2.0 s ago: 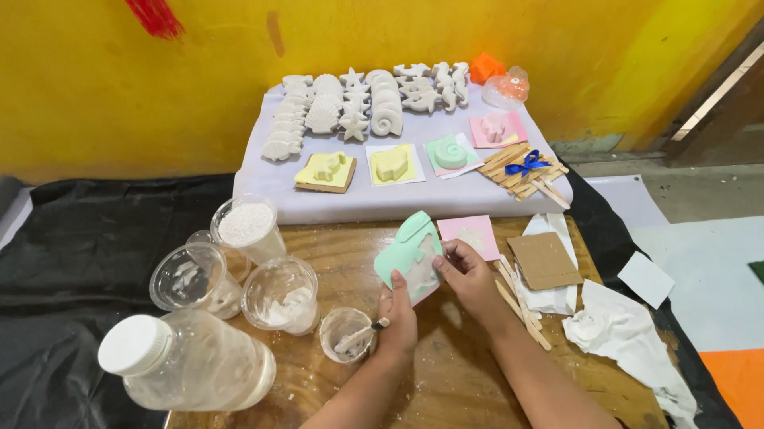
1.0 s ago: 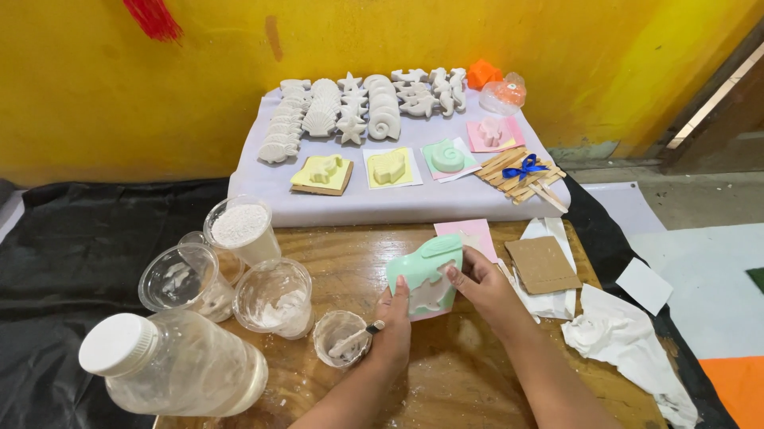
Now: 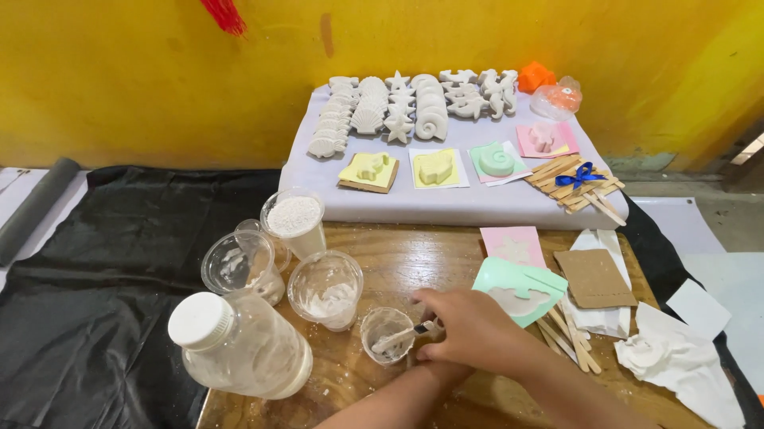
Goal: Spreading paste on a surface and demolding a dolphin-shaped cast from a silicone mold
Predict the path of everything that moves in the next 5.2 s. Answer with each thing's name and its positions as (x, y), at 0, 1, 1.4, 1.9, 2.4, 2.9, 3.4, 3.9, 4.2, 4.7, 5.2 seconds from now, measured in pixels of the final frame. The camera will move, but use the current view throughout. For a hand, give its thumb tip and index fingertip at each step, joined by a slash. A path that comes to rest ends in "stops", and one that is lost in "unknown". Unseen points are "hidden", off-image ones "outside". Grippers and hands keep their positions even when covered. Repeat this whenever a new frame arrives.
mint green silicone dolphin mold: (519, 287) (475, 269) (448, 257) (443, 270) (445, 278) (453, 273) (452, 279) (457, 281) stops
white plaster dolphin cast: (519, 302) (476, 279) (447, 267) (431, 279) (434, 287) (447, 279) (441, 284) (443, 282) (442, 283) (439, 284) (446, 282)
small clear plastic cup with stirrer: (388, 335) (330, 343) stops
left hand: (499, 312)/(487, 283) (472, 295)/(454, 270) (434, 271)/(413, 247) (407, 266)/(421, 249) (403, 271)/(424, 259) (417, 260)/(433, 241) (416, 261)/(420, 266) (418, 263)/(420, 269) (419, 265)/(422, 272) stops
right hand: (418, 358)/(413, 302) (363, 382)/(361, 336) (494, 244)/(505, 226) (455, 273)/(458, 275) (454, 271)/(456, 267) (474, 264)/(473, 265) (458, 267)/(458, 264) (461, 266)/(460, 268) (459, 268)/(457, 265) (463, 267)/(463, 267) (466, 267)/(467, 267)

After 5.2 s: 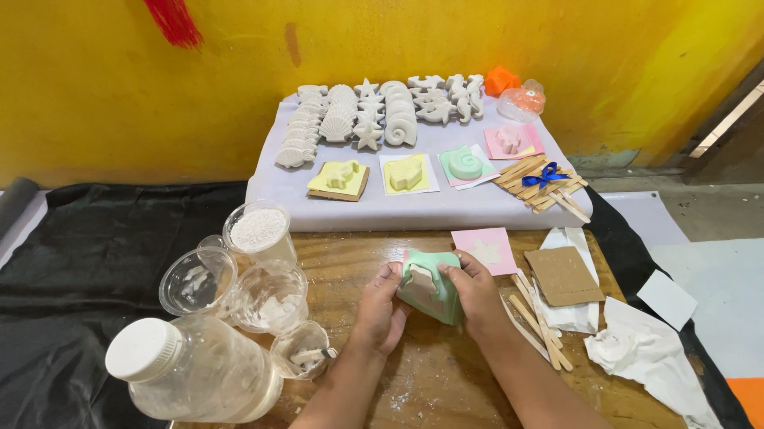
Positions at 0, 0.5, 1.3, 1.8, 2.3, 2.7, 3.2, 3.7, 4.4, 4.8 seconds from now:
mint green silicone dolphin mold: (434, 282) (430, 283) (434, 298) (443, 307) (449, 288) (437, 261) (443, 261) (434, 261) (436, 258) (396, 261)
white plaster dolphin cast: (419, 285) (413, 288) (421, 295) (427, 294) (428, 274) (409, 264) (416, 269) (407, 263) (415, 266) (410, 258)
left hand: (398, 268)/(403, 277) (393, 268)/(400, 272) (403, 274)/(410, 273) (406, 274)/(418, 273) (438, 283)/(429, 269) (417, 274)/(407, 255) (424, 278)/(413, 263) (408, 270)/(400, 257) (396, 262)/(418, 257) (396, 265)/(400, 256)
right hand: (436, 269)/(437, 268) (433, 272)/(429, 268) (443, 265)/(446, 278) (446, 261)/(445, 268) (459, 253)/(459, 267) (436, 268)/(431, 260) (446, 266)/(440, 264) (430, 271)/(424, 263) (440, 263)/(437, 258) (408, 289)/(422, 254)

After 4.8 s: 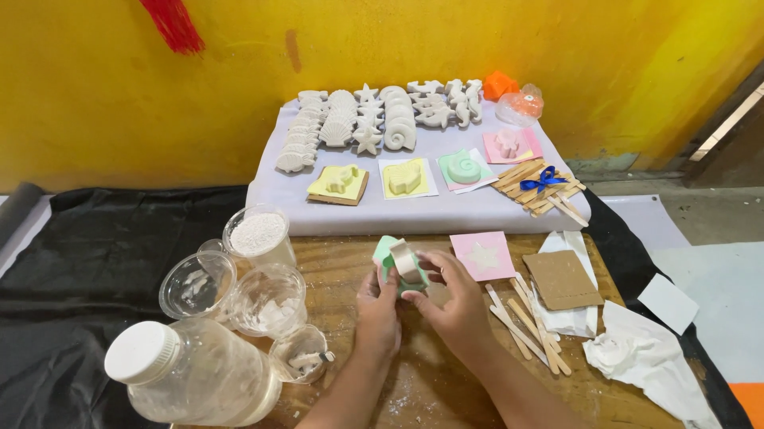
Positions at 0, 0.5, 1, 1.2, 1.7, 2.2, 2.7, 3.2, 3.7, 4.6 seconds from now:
mint green silicone dolphin mold: (393, 265) (397, 271) (407, 274) (409, 272) (406, 262) (407, 264) (413, 261) (424, 251) (423, 254) (418, 255)
white plaster dolphin cast: (406, 262) (420, 257) (432, 252) (433, 251) (434, 253) (435, 253) (441, 251) (447, 247) (444, 250) (441, 255)
left hand: (393, 269)/(397, 260) (403, 274)/(407, 275) (403, 273)/(405, 270) (412, 272)/(410, 274) (414, 280)/(411, 293) (406, 283)/(407, 285) (418, 278)/(420, 275) (428, 288)/(428, 288) (419, 289)/(423, 289) (409, 287)/(417, 279)
right hand: (403, 293)/(418, 257) (417, 278)/(422, 259) (432, 269)/(430, 274) (432, 269)/(436, 280) (423, 274)/(429, 275) (424, 275)/(433, 280) (433, 269)/(433, 266) (440, 262)/(439, 260) (439, 264)/(438, 263) (435, 268)/(437, 266)

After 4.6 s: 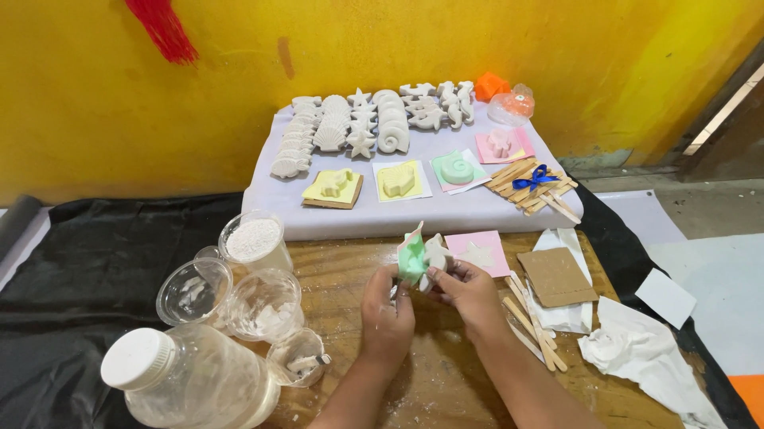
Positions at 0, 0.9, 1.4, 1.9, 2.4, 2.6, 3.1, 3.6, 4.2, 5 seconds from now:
mint green silicone dolphin mold: (411, 256) (405, 256) (400, 257) (392, 262) (387, 267) (389, 269) (389, 267) (395, 271) (398, 275) (380, 268)
white plaster dolphin cast: (434, 256) (438, 253) (434, 253) (424, 260) (422, 263) (422, 266) (422, 265) (424, 264) (451, 240) (448, 250)
left hand: (402, 288)/(410, 280) (403, 277)/(399, 273) (397, 278)/(395, 273) (405, 273)/(394, 266) (399, 274)/(392, 278) (404, 277)/(395, 290) (398, 273)/(392, 274) (394, 282)/(395, 284) (399, 281)/(391, 275) (379, 277)/(380, 264)
right hand: (429, 269)/(430, 267) (435, 267)/(440, 251) (433, 266)/(438, 250) (422, 280)/(426, 253) (419, 282)/(422, 255) (423, 284)/(426, 258) (423, 282)/(424, 255) (427, 281)/(427, 256) (448, 258)/(454, 236) (441, 261)/(454, 242)

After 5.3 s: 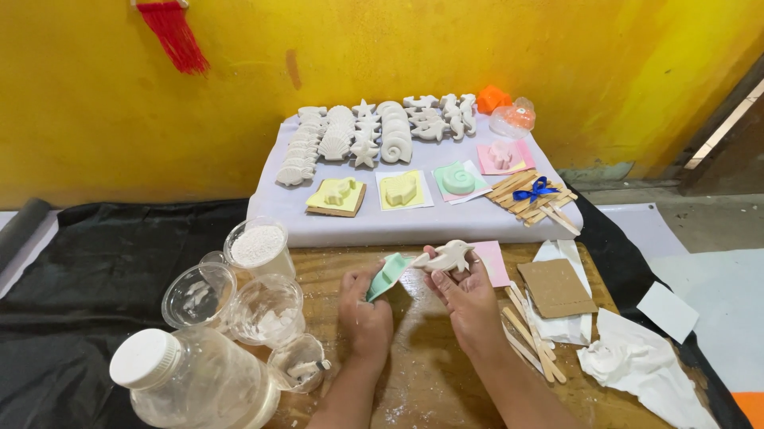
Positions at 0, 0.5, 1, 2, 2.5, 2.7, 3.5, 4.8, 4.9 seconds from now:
mint green silicone dolphin mold: (387, 276) (388, 283) (391, 284) (343, 282) stops
white plaster dolphin cast: (446, 257) (445, 255) (440, 257) (423, 257) (405, 266) (408, 268) (406, 269) (420, 274) (420, 275)
left hand: (371, 311)/(384, 265) (373, 313)/(388, 272) (365, 319)/(380, 277) (398, 277)/(381, 251) (399, 280)/(400, 261) (405, 283)/(399, 258) (406, 284)/(399, 256) (400, 286)/(410, 260) (396, 281)/(403, 252)
right hand: (438, 273)/(453, 245) (444, 270)/(451, 244) (440, 272)/(445, 246) (463, 275)/(435, 245) (429, 287)/(416, 251) (427, 290)/(432, 243) (421, 282)/(422, 287) (424, 292)/(426, 255) (418, 296)/(429, 256)

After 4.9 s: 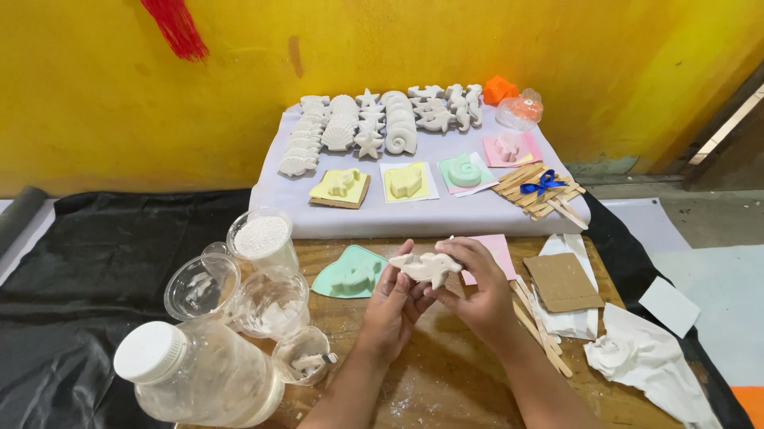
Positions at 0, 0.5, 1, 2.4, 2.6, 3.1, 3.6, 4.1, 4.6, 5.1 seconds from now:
white plaster dolphin cast: (427, 267) (431, 271) (418, 259) (401, 265) stops
wooden craft stick: hidden hidden hidden (530, 319) (517, 294) (502, 337) (490, 294) (505, 268) (486, 277) (539, 269)
left hand: (403, 273)/(409, 244) (435, 289)/(429, 252) (404, 275)/(410, 250) (395, 272)/(393, 260) stops
right hand: (426, 288)/(438, 248) (423, 286)/(432, 254) (447, 263)/(450, 246) (517, 317)/(524, 322) (525, 278)/(525, 285) (493, 317)/(495, 328) (486, 286)/(482, 267) (513, 263)/(515, 259) (498, 269)/(484, 251) (528, 259)/(524, 258)

